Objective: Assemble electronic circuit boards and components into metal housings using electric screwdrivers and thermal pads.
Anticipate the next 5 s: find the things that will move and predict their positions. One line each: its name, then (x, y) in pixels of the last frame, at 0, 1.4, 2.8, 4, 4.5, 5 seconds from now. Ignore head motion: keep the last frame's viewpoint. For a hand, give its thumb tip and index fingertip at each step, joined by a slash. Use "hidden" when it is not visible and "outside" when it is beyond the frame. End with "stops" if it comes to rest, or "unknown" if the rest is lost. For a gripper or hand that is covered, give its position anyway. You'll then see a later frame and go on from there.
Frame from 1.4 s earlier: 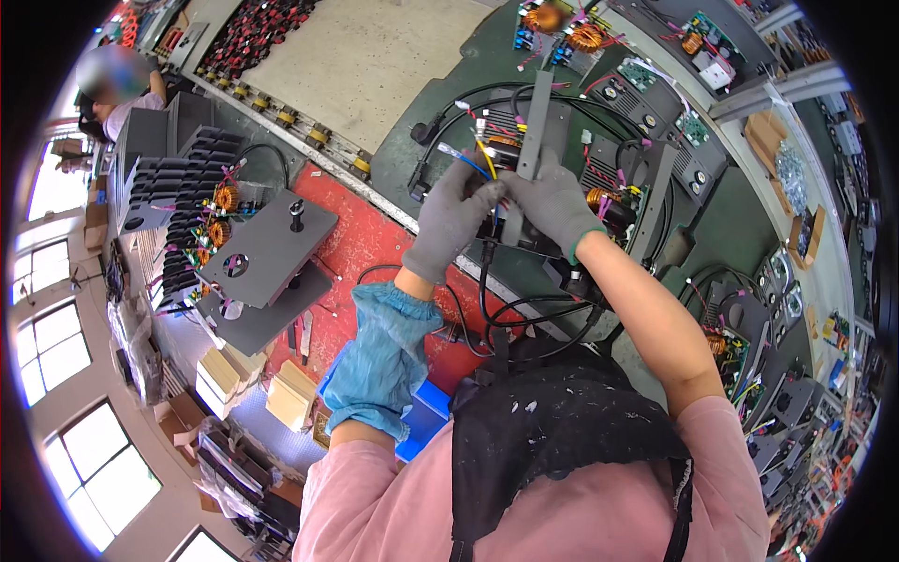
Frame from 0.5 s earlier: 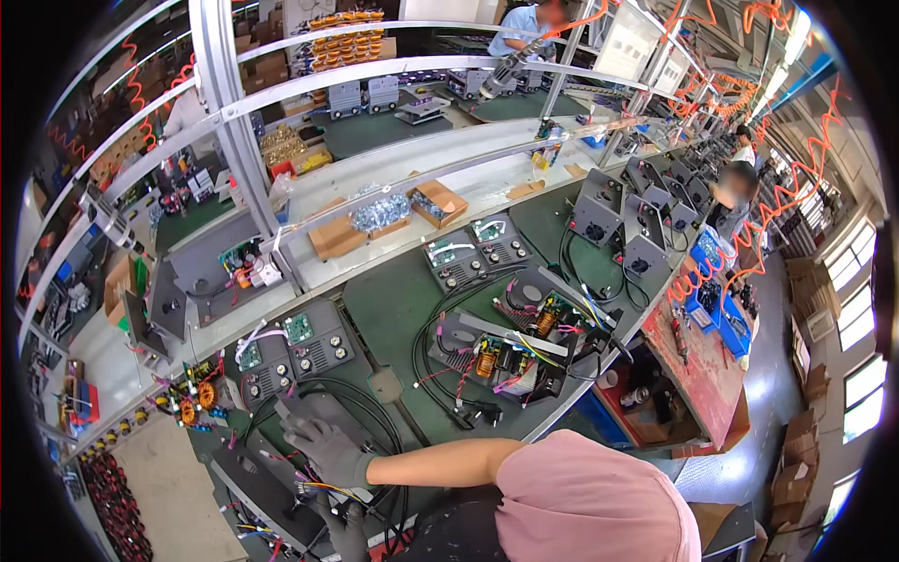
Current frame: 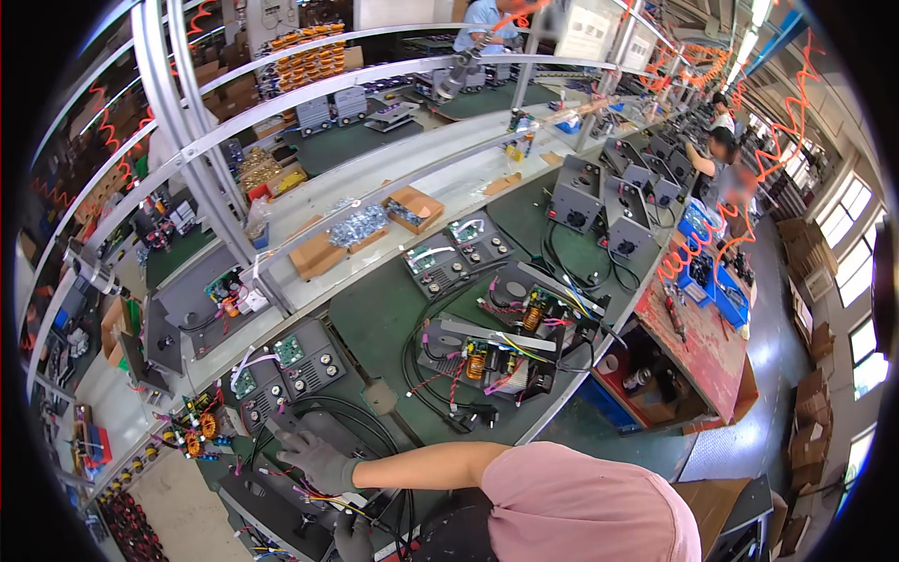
left hand: (361, 516)/(352, 509) (334, 503)/(336, 497) (560, 391)/(553, 382) outside unknown
right hand: (310, 472)/(281, 453) (322, 480)/(297, 462) (736, 452)/(725, 459) outside unknown

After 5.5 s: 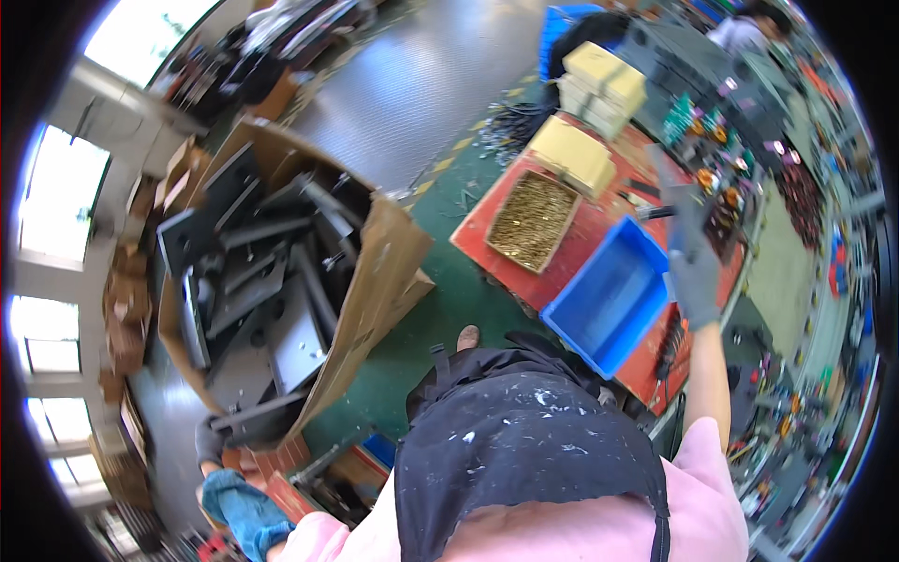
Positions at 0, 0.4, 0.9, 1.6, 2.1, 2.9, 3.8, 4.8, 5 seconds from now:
gray metal housing panel with round hole: (678, 214) (642, 262) stops
gray metal housing panel with round hole: (261, 412) (256, 401) (239, 343) (605, 339) (605, 325) (602, 311) (610, 315) stops
yellow insulating sheet: hidden hidden hidden (585, 153) (585, 153) (570, 152) (636, 221) (642, 248) (642, 248)
yellow insulating sheet: hidden hidden hidden hidden hidden hidden hidden (588, 250) (603, 306)
left hand: (227, 432)/(223, 420) (219, 396)/(216, 385) (161, 350)/(158, 327) (571, 285)/(555, 283) (581, 265)/(574, 241) (546, 152)/(529, 135) (591, 213)/(594, 220) (551, 238)/(555, 241) (573, 291)/(565, 291)
right hand: (675, 256)/(676, 232) (623, 301)/(629, 260) (625, 315)/(635, 287) (676, 362)/(664, 350) (654, 341)/(667, 332) (641, 295)/(649, 285) (677, 234)/(658, 229) (653, 283)/(661, 281) (634, 327)/(638, 323)

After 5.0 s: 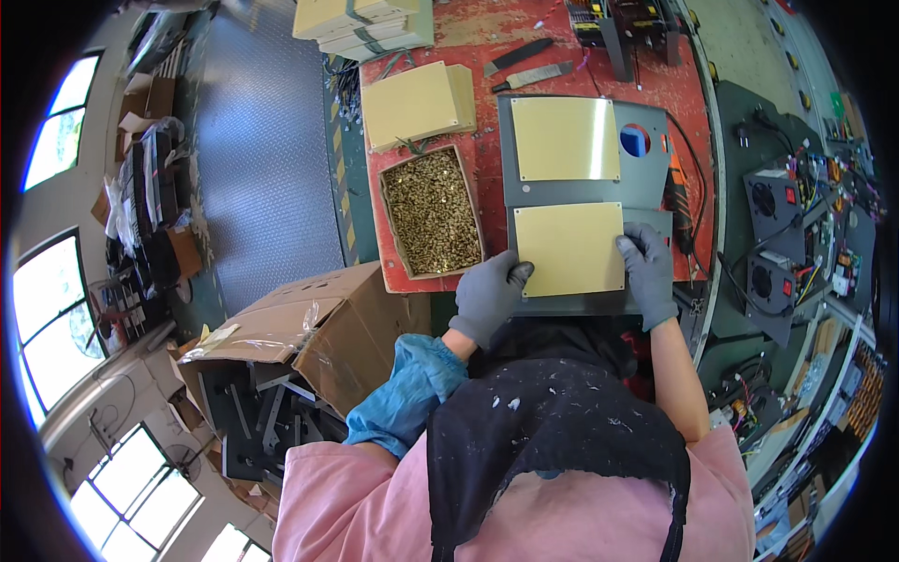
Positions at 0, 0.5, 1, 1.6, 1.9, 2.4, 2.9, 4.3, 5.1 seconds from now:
green circuit board with heatsink and copper coil: hidden hidden hidden hidden hidden hidden hidden (820, 179) (810, 327)
green circuit board with heatsink and copper coil: hidden hidden hidden hidden hidden hidden hidden (816, 164) (813, 253)
left hand: (524, 263)/(518, 264) (531, 266)/(516, 267) (529, 267)/(516, 266) (523, 174)/(505, 153) (522, 173)/(508, 152) (515, 174)/(510, 155) (516, 173)/(509, 153) (492, 306)/(474, 284) (738, 220)/(732, 196)
right hand: (618, 240)/(621, 228) (617, 246)/(623, 239) (617, 247)/(626, 240) (612, 174)/(623, 157) (613, 174)/(619, 161) (618, 171)/(621, 165) (617, 170)/(620, 163) (830, 178)/(831, 173) (860, 305)/(858, 286)

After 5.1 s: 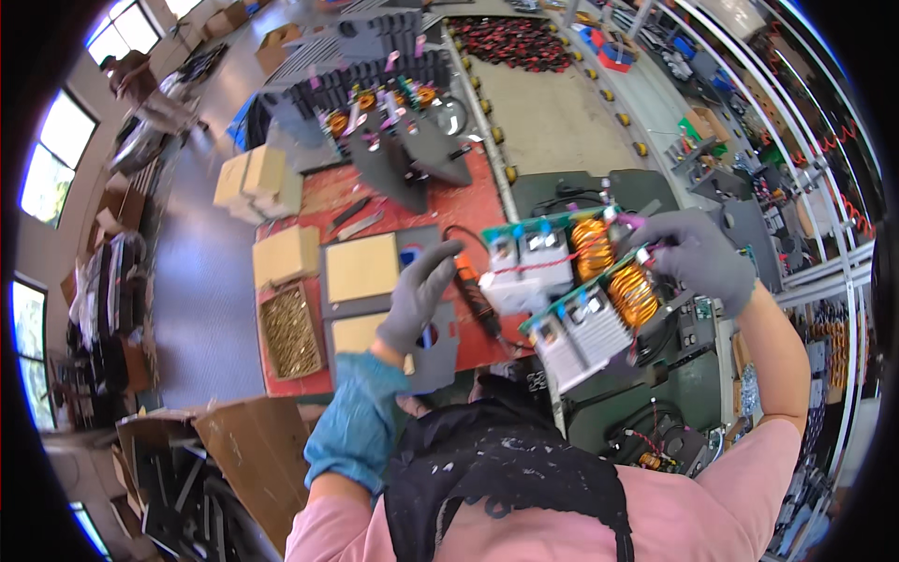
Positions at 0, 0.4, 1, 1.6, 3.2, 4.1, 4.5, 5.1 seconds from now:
green circuit board with heatsink and copper coil: (596, 323) (373, 433) (346, 271) (359, 262) stops
green circuit board with heatsink and copper coil: (548, 256) (337, 394) hidden hidden (374, 380) (374, 362) (363, 337) (363, 337)
right hand: (660, 262)/(640, 248) (405, 373)/(385, 354) (379, 257)/(357, 231) (372, 240)/(363, 223) (390, 387)/(367, 377) (388, 340)/(368, 317) (377, 325)/(352, 298) (375, 326)/(351, 300)

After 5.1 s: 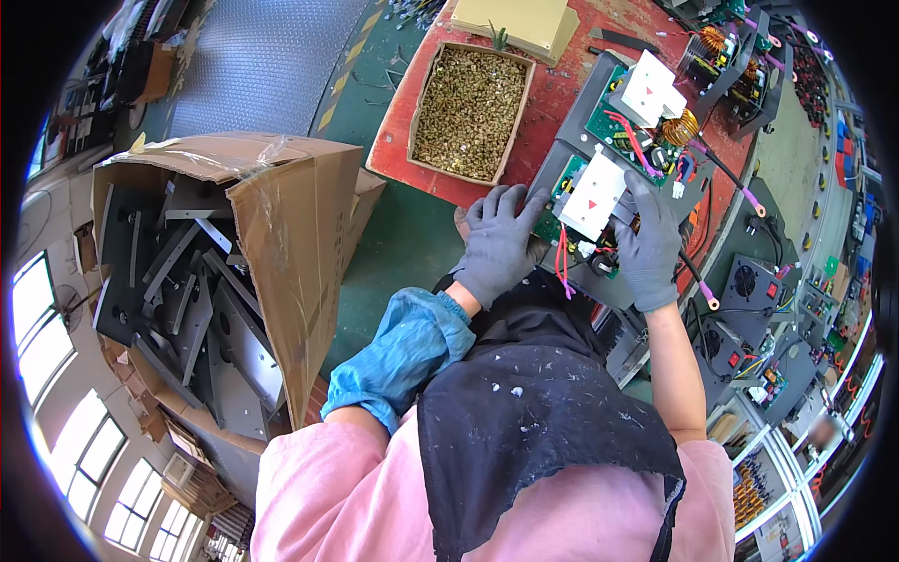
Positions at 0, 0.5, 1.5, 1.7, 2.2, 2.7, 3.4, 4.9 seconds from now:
orange and black electric screwdriver: (692, 237) (692, 237) (779, 326) (794, 386) (769, 398) (760, 399) (768, 379) (731, 286)
small bunch of brass screws: hidden hidden (443, 129) (453, 132) (613, 246) (633, 266) (626, 254) (589, 217)
left hand: (545, 248)/(545, 191) (499, 180)/(498, 152) (428, 116)/(440, 109) (444, 114)/(460, 108) (613, 213)/(615, 234) (648, 239)/(639, 262) (632, 226)/(636, 245) (596, 200)/(598, 199)
right hand: (620, 214)/(632, 172) (700, 256)/(722, 225) (773, 318)/(782, 311) (808, 398)/(811, 366) (782, 475)/(809, 419) (773, 459)/(793, 410) (781, 431)/(800, 373) (713, 235)/(725, 235)

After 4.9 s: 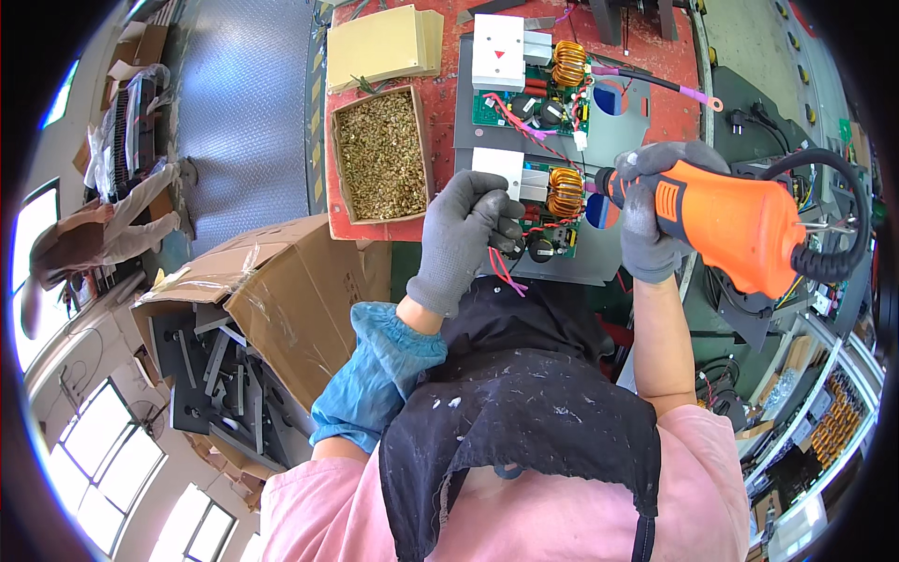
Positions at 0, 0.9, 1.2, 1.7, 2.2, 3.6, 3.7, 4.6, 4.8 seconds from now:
orange and black electric screwdriver: (709, 214) (757, 312) (757, 340) (745, 358) (741, 371) (658, 363) (657, 361) (655, 312) (622, 289)
small bunch of brass screws: (500, 214) (521, 212) (529, 220) (550, 232) (549, 241) hidden hidden (468, 213) (459, 207)
left hand: (498, 195)/(506, 190) (503, 178)/(533, 208) (513, 183)/(543, 213) (541, 201)/(556, 243) (546, 207)/(557, 254) (495, 196)/(504, 202) (497, 199)/(506, 207) (442, 191)/(491, 207) (432, 187)/(479, 199)
right hand: (628, 173)/(644, 165) (795, 397)/(834, 279) (779, 423)/(827, 314) (762, 437)/(794, 344) (752, 430)/(797, 338) (595, 335)/(643, 304) (593, 338)/(638, 305) (688, 410)/(777, 190) (657, 377)/(745, 125)

